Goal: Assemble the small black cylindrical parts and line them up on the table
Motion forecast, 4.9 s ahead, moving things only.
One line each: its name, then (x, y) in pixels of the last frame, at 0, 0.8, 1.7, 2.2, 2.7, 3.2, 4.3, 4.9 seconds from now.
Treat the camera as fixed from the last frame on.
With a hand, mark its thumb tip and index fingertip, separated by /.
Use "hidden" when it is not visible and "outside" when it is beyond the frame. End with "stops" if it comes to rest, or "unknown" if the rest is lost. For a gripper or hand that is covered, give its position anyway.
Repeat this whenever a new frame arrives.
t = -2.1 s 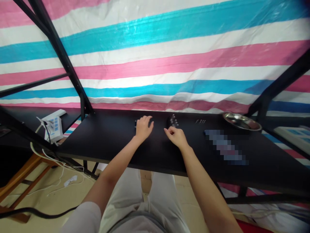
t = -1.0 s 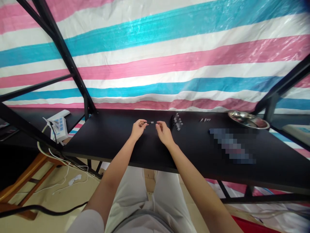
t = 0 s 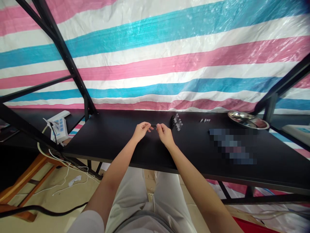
black cap with thin wand: (150, 126) (147, 126) (149, 125) (155, 127) (171, 130) hidden hidden hidden
small clear tube: (156, 126) (154, 126) (153, 129) (178, 133) stops
left hand: (151, 124)/(151, 126) (147, 120)/(148, 129) (151, 124)/(151, 124) (158, 129)/(156, 128) (175, 131)/(173, 131) (172, 134)/(168, 131) (171, 133)/(173, 130) (169, 131)/(171, 130)
right hand: (158, 125)/(158, 131) (157, 126)/(155, 128) (153, 130)/(152, 129) (177, 133)/(177, 133) stops

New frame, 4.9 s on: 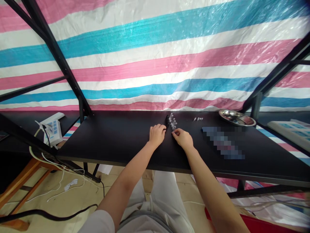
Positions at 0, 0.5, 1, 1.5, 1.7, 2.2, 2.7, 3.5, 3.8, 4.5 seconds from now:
small clear tube: (173, 132) (151, 124) (151, 125) (151, 127) (151, 127) (150, 129) (149, 128) (149, 128) (149, 127) (147, 125)
left hand: (164, 131)/(166, 129) (142, 123)/(141, 122) (144, 123)/(143, 124) (144, 122)/(144, 123) (145, 123)/(146, 122) (147, 126)/(147, 126) (147, 125)/(145, 124) (148, 128)/(147, 124) stops
right hand: (173, 133)/(173, 134) (153, 129)/(153, 130) (151, 130)/(152, 130) (151, 131)/(152, 131) (151, 131)/(152, 131) (151, 131)/(151, 131) (150, 130)/(150, 129) (147, 132)/(149, 134) (148, 130)/(149, 130) (148, 130)/(147, 124)

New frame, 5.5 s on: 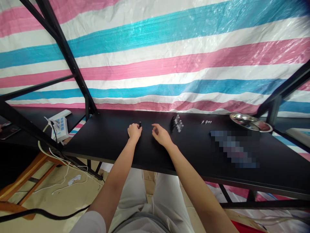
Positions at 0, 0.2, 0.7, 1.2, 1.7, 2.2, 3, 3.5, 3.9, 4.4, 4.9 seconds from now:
small clear tube: hidden hidden hidden (182, 131) (179, 131) (180, 131) (178, 131) (168, 130) (165, 130) (165, 130) (165, 133)
left hand: (141, 127)/(140, 128) (141, 128)/(140, 128) (141, 128)/(140, 129) (143, 129)/(140, 127) (164, 135)/(169, 126) (170, 131)/(173, 129) (158, 130)/(157, 130) (157, 131)/(157, 130) (157, 130)/(157, 129) (157, 130)/(157, 129) (160, 132)/(163, 128)
right hand: (153, 132)/(151, 126) (155, 130)/(153, 125) (188, 121)/(188, 118) (184, 134)/(182, 132) (180, 134)/(180, 132) (180, 133)/(181, 132) (179, 132)/(180, 132) (168, 135)/(169, 135) stops

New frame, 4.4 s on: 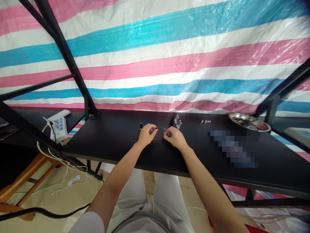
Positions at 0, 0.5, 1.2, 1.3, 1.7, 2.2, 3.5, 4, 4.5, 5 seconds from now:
black cap with thin wand: (153, 130) (156, 133) (158, 134) (158, 134) (159, 135) (154, 127) (146, 125) stops
small clear tube: (165, 130) (164, 133) (163, 134) (163, 134) (159, 132) (153, 130) (146, 130) stops
left hand: (157, 130)/(157, 129) (159, 132)/(163, 128) (160, 135)/(161, 134) (160, 135)/(161, 134) (161, 135)/(161, 135) (132, 119)/(136, 120) (131, 120)/(135, 121) (169, 139)/(171, 129) (173, 130)/(175, 125) (170, 129)/(171, 130)
right hand: (166, 134)/(167, 135) (166, 135)/(167, 136) (165, 135)/(165, 135) (165, 135)/(165, 135) (164, 135)/(164, 135) (153, 131)/(156, 132) (146, 130)/(147, 129) (187, 123)/(186, 122) (180, 131)/(180, 128) (177, 129)/(179, 128)

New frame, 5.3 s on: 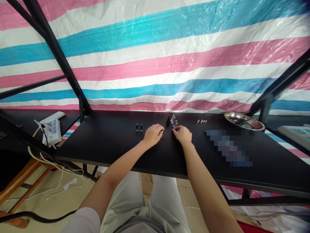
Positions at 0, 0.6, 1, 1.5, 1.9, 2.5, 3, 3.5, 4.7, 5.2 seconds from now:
black cap with thin wand: (161, 131) (152, 129) (151, 128) (150, 128) (150, 130) (152, 133) (150, 129) (145, 127) stops
small clear tube: (173, 129) (171, 129) (160, 130) (160, 130) (159, 130) (158, 131) (150, 133) (146, 131) stops
left hand: (161, 131)/(164, 131) (153, 130)/(155, 127) (152, 130)/(154, 127) (151, 129)/(153, 127) (153, 129)/(155, 127) (155, 131)/(157, 131) (141, 123)/(142, 122) (132, 120)/(134, 121) (169, 136)/(171, 125) (167, 127)/(169, 123)
right hand: (173, 129)/(175, 129) (170, 130)/(171, 131) (160, 133)/(161, 133) (160, 132)/(161, 133) (160, 132)/(161, 133) (159, 132)/(159, 133) (150, 133)/(153, 134) (146, 131)/(147, 132) (173, 128)/(175, 127) (173, 127)/(174, 127)

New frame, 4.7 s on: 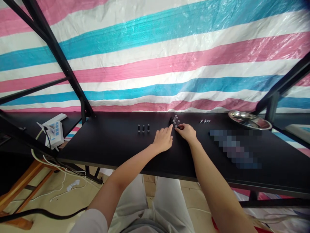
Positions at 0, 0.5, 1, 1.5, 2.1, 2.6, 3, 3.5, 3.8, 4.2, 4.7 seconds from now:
black cap with thin wand: hidden hidden (164, 135) (157, 131) (156, 129) (158, 131) (159, 132) (159, 132) (160, 131) (155, 127) (155, 126)
small clear tube: (176, 127) (176, 127) (176, 126) (166, 130) (166, 129) (166, 130) (164, 131) (160, 131) (158, 131) (155, 131) (155, 130)
left hand: (172, 137)/(173, 125) (169, 128)/(171, 123) (169, 135)/(167, 134) (161, 131)/(160, 128) (160, 129)/(159, 127) (162, 132)/(161, 130) (161, 133)/(161, 131) (161, 133)/(161, 131) (159, 129)/(158, 128) (144, 121)/(147, 125) (148, 122)/(151, 127)
right hand: (175, 128)/(177, 127) (175, 127)/(177, 127) (175, 127)/(176, 127) (166, 132)/(167, 132) (166, 130)/(167, 131) (166, 131)/(167, 132) (165, 131)/(164, 132) (162, 133)/(162, 133) (158, 133)/(161, 135) (154, 131)/(157, 132) (154, 130)/(156, 131)

